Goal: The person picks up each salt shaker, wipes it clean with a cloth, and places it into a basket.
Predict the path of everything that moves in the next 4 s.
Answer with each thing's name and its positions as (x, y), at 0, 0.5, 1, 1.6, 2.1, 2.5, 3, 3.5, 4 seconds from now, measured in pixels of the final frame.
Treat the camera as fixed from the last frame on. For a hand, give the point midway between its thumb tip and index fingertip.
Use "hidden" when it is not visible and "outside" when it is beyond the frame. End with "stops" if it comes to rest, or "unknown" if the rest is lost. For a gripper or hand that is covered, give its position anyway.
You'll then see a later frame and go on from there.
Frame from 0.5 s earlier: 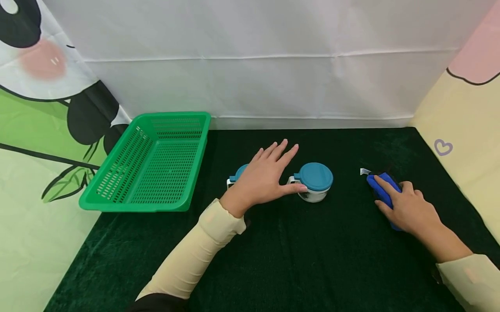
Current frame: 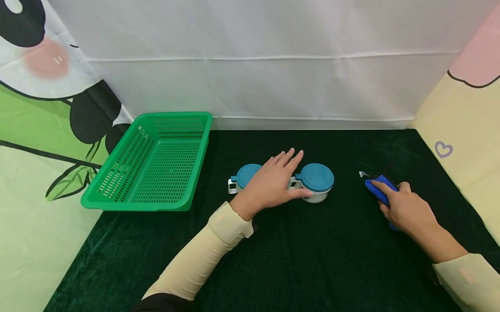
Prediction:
glass salt jar with teal lid: (316, 183) (316, 183) (315, 183) (322, 186) (319, 156) (308, 149) (297, 148) (294, 147) (293, 146)
blue cleaning cloth: (385, 193) (386, 192) (386, 192) (387, 191) (387, 170) (353, 148) (320, 166) stops
left hand: (299, 171) (298, 176) (294, 178) (298, 180) (290, 154) (279, 149) (269, 147) (267, 145) (264, 144)
right hand: (367, 191) (368, 191) (368, 191) (370, 190) (369, 163) (343, 133) (318, 145) (315, 148) (313, 148)

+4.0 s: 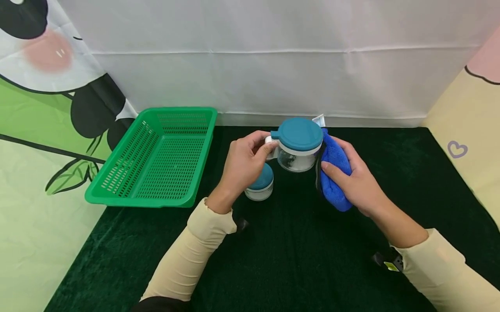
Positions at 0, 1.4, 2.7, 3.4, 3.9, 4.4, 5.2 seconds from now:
glass salt jar with teal lid: (299, 144) (295, 133) stops
blue cleaning cloth: (334, 171) (320, 181) (320, 172) (302, 180) (304, 172) (297, 163) (296, 165)
right hand: (320, 146) (310, 167) (305, 164) (290, 181) (292, 177) (286, 174) (285, 174)

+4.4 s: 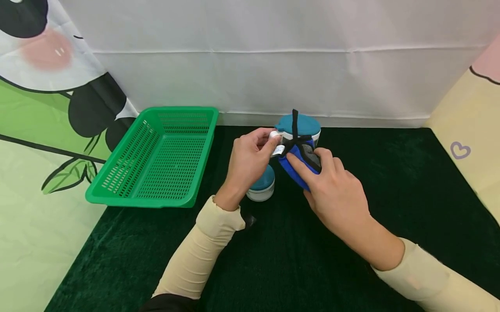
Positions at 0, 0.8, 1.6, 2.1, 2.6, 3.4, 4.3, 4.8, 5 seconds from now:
glass salt jar with teal lid: (299, 134) (299, 135) (300, 135) (307, 143) (308, 148) (312, 161) (310, 163) (311, 170) (313, 172)
blue cleaning cloth: (299, 164) (298, 166) (336, 163) (340, 165) (343, 171) (348, 177) (349, 182) (350, 184) (350, 170)
left hand: (272, 135) (272, 135) (271, 135) (277, 148) (274, 151) (276, 161) (275, 162) (276, 166) (278, 167)
right hand: (288, 174) (287, 175) (323, 149) (329, 141) (328, 144) (326, 148) (323, 153) (322, 154) (325, 146)

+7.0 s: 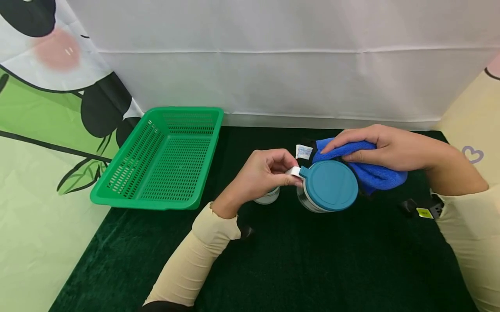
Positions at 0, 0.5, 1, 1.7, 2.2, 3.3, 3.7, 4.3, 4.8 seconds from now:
glass salt jar with teal lid: (328, 186) (318, 157) (311, 139) (297, 133) (314, 157) (324, 169) (319, 168) (310, 152) (318, 153)
blue cleaning cloth: (362, 165) (356, 165) (342, 164) (330, 174) (347, 136) (337, 133) (318, 140) (336, 152) (360, 153)
left hand: (292, 176) (282, 158) (279, 144) (266, 139) (279, 156) (290, 166) (290, 162) (282, 153) (281, 155)
right hand: (328, 153) (339, 139) (329, 154) (310, 180) (330, 142) (316, 140) (305, 153) (322, 168) (339, 133)

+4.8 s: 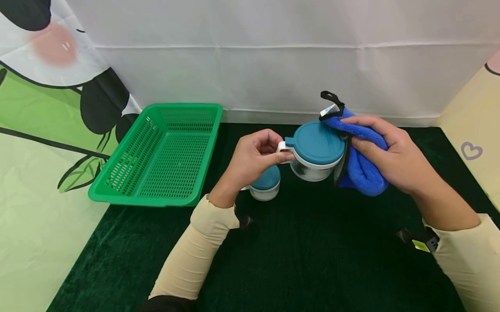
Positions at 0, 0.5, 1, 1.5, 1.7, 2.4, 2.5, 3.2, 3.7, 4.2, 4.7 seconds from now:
glass salt jar with teal lid: (317, 150) (322, 161) (311, 157) (313, 149) (318, 154) (307, 155) (306, 151) (308, 149) (312, 156) (308, 150) (305, 148)
blue cleaning cloth: (359, 150) (347, 133) (322, 143) (356, 147) (362, 150) (325, 143) (331, 148) (343, 147) (340, 147) (339, 145) (353, 191)
right hand: (339, 130) (319, 130) (307, 156) (336, 140) (338, 127) (311, 155) (315, 159) (325, 156) (323, 158) (321, 155) (337, 201)

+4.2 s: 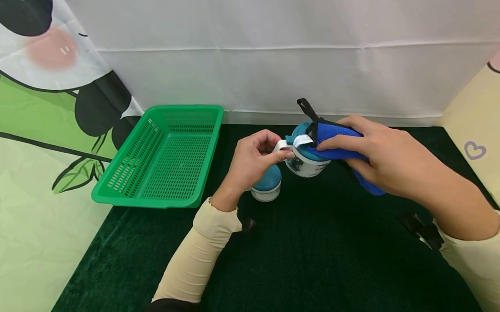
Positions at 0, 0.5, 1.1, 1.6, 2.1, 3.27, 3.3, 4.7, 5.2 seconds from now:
glass salt jar with teal lid: (309, 151) (307, 148) (346, 165) (376, 172) (378, 182) (288, 103) (281, 102) (186, 155) (185, 165)
blue cleaning cloth: (341, 145) (356, 191) (376, 248) (381, 264) (386, 265) (395, 276) (394, 276) (387, 270) (386, 271)
left hand: (280, 151) (277, 151) (316, 164) (347, 169) (349, 177) (256, 110) (250, 109) (165, 158) (163, 168)
right hand: (322, 156) (340, 201) (360, 260) (371, 280) (375, 281) (380, 292) (380, 292) (376, 283) (374, 284)

